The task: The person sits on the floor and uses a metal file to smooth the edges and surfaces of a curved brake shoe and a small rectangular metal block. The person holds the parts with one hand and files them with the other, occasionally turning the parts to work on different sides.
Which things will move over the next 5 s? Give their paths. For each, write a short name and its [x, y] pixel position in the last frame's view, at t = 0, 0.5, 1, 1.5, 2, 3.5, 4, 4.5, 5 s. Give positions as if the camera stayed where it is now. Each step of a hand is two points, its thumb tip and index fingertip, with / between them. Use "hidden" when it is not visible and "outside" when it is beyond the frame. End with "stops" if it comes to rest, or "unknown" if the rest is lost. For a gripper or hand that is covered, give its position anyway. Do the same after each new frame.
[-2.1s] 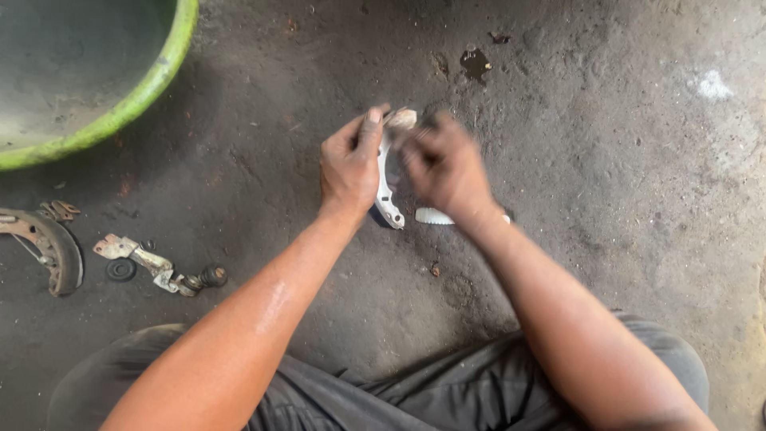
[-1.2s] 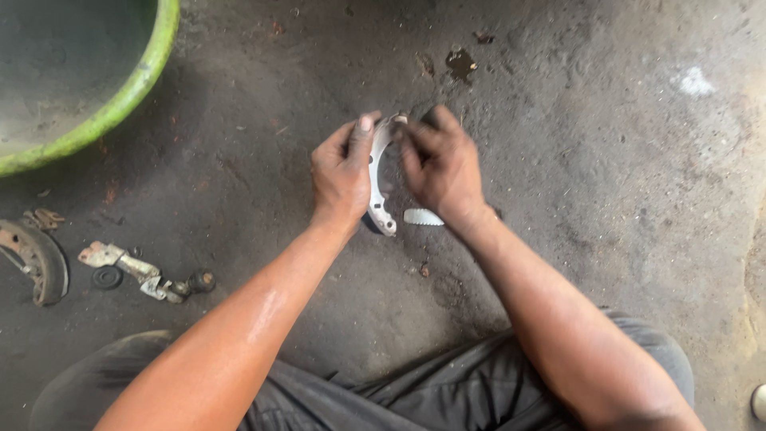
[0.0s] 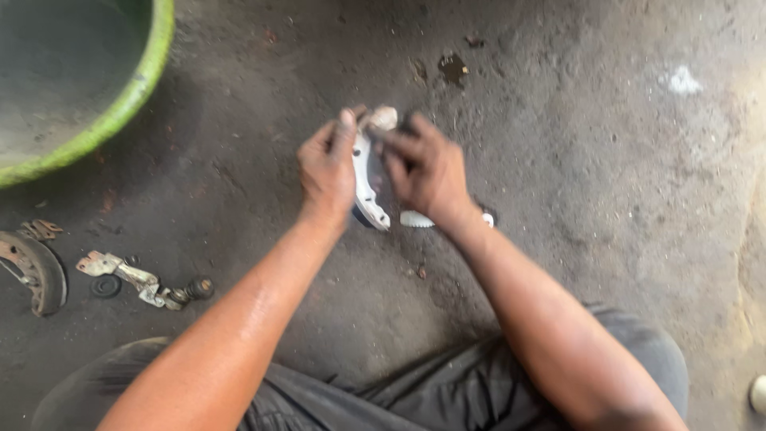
curved silver brake shoe: [361, 160] [366, 163] [370, 168] [347, 143] [354, 155] [339, 147] [329, 171] [307, 191] [300, 165]
dark folded piece of sandpaper: hidden [390, 120] [378, 130] [446, 97] [431, 104] [449, 105] [348, 150] [342, 172] [345, 144]
left hand: [349, 111]/[368, 111] [356, 126]/[371, 124] [362, 115]/[377, 109] [336, 88]/[359, 93] [352, 104]/[375, 107] [345, 99]/[364, 104] [345, 107]/[366, 131] [353, 137]/[365, 164] [329, 122]/[343, 140]
right hand: [393, 147]/[383, 124] [393, 134]/[389, 119] [395, 144]/[388, 125] [440, 110]/[428, 93] [438, 116]/[421, 98] [436, 124]/[437, 89] [410, 203]/[372, 150] [396, 227]/[342, 175] [407, 213]/[359, 161]

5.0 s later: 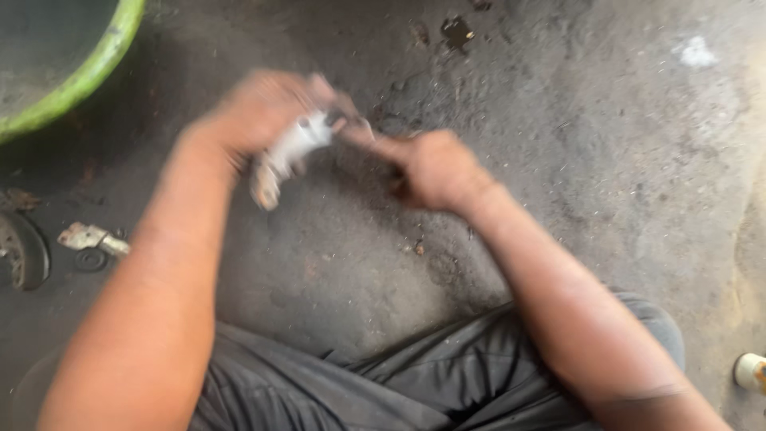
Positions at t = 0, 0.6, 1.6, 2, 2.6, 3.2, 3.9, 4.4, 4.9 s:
curved silver brake shoe: [298, 140] [313, 171] [295, 147] [307, 160] [291, 134] [282, 126] [314, 148] [327, 134] [320, 131]
dark folded piece of sandpaper: [345, 120] [361, 157] [347, 137] [352, 145] [351, 122] [352, 122] [344, 140] [350, 115] [330, 166]
left hand: [329, 94]/[343, 114] [336, 114]/[352, 134] [337, 111]/[352, 128] [338, 105]/[354, 125] [330, 101]/[349, 119] [327, 95]/[347, 113] [340, 88]/[353, 102] [346, 83]/[358, 93] [353, 87]/[359, 80]
right hand: [407, 194]/[359, 138] [398, 187]/[348, 144] [394, 194]/[345, 138] [391, 196]/[341, 133] [391, 196]/[348, 134] [388, 202]/[348, 131] [377, 203]/[345, 124] [362, 204]/[340, 131] [362, 225]/[326, 150]

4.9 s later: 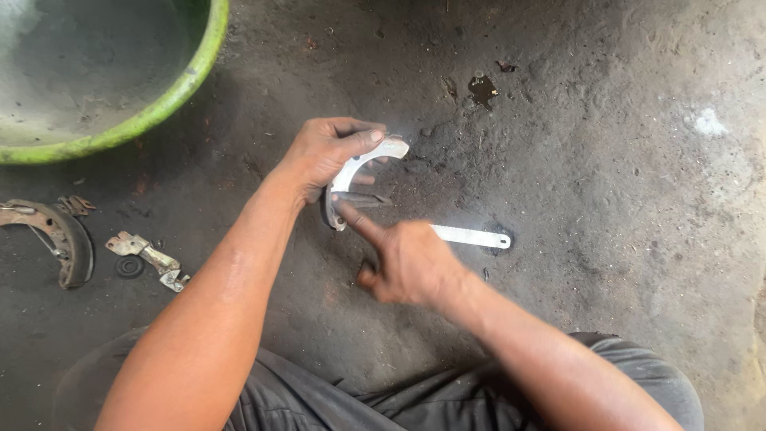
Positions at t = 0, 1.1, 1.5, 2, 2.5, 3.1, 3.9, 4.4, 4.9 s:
curved silver brake shoe: [351, 168] [357, 126] [334, 116] [366, 130] [350, 131] [361, 130] [332, 119] [347, 122] [351, 128]
dark folded piece of sandpaper: [357, 200] [362, 194] [387, 182] [381, 209] [412, 176] [366, 201] [365, 185] [353, 187] [351, 198]
left hand: [385, 132]/[390, 125] [365, 102]/[373, 80] [341, 79]/[346, 57] [381, 106]/[390, 84] [361, 95]/[367, 74] [363, 97]/[375, 76] [332, 81]/[346, 59] [334, 73]/[351, 54] [341, 76]/[357, 60]
right hand: [382, 257]/[355, 185] [357, 265]/[356, 168] [376, 206]/[376, 180] [395, 233]/[386, 210] [412, 198]/[407, 145] [376, 208]/[368, 192] [380, 201]/[366, 175] [376, 213]/[354, 179] [389, 224]/[353, 182]

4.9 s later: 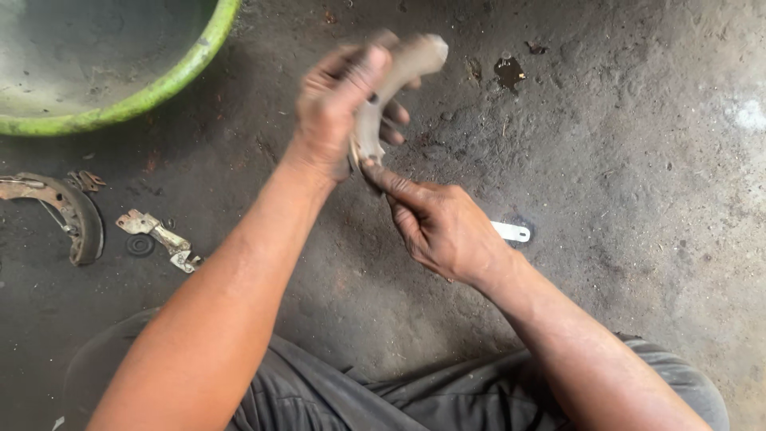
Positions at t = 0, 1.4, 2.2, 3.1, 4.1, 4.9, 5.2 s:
curved silver brake shoe: [373, 103] [353, 88] [314, 74] [373, 124] [392, 133] stops
dark folded piece of sandpaper: [371, 178] [369, 168] hidden [409, 225] stops
flat silver hacksaw blade: [491, 229] [491, 229] hidden hidden hidden [450, 189] [452, 191]
left hand: [366, 44]/[384, 27] [365, 45]/[377, 32] [313, 15]/[328, 9] [389, 80]/[403, 71] [378, 189]/[382, 124] stops
right hand: [409, 208]/[373, 162] [402, 203]/[371, 163] [407, 212]/[383, 182] [412, 192]/[393, 142] [410, 175]/[399, 151] [388, 174]/[385, 159] [389, 175]/[386, 161]

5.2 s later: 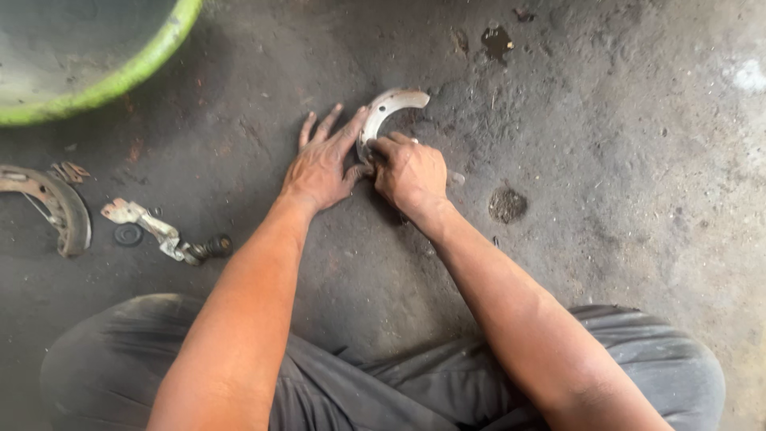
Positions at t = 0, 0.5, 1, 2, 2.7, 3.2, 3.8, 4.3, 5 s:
flat silver hacksaw blade: [433, 169] [429, 178] [429, 170] [424, 208] [422, 200] [416, 198] [430, 199] [424, 193] [390, 138]
right hand: [374, 160]/[371, 145] [375, 170]/[369, 151] [375, 164]/[375, 151] [372, 164]/[379, 147] [373, 166]/[378, 149] [369, 158]/[373, 152] [371, 166]/[371, 156] [367, 156]/[368, 145] [400, 148]/[399, 125]

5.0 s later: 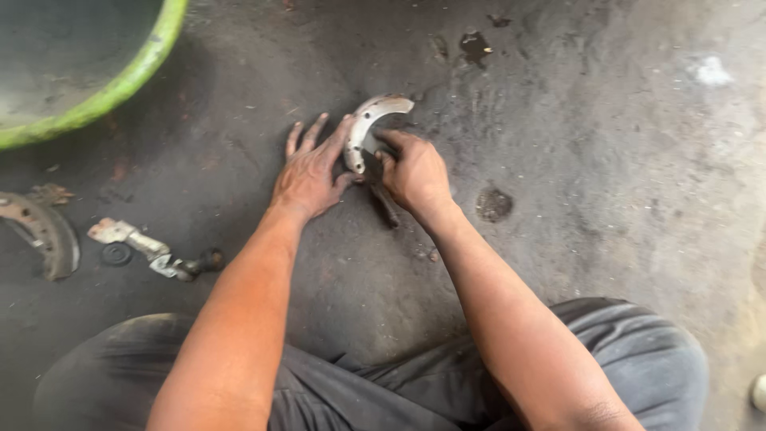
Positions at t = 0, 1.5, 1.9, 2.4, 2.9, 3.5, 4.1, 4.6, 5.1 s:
flat silver hacksaw blade: [376, 144] [416, 170] [428, 173] [425, 178] [416, 186] [419, 159] [421, 171] [426, 173] [425, 182]
right hand: [387, 152]/[384, 130] [373, 168]/[365, 152] [380, 173]/[364, 153] [371, 171]/[363, 156] [363, 164]/[363, 153] [358, 166]/[361, 152] [370, 171]/[368, 159] [371, 168]/[369, 160] [367, 161]/[362, 145]

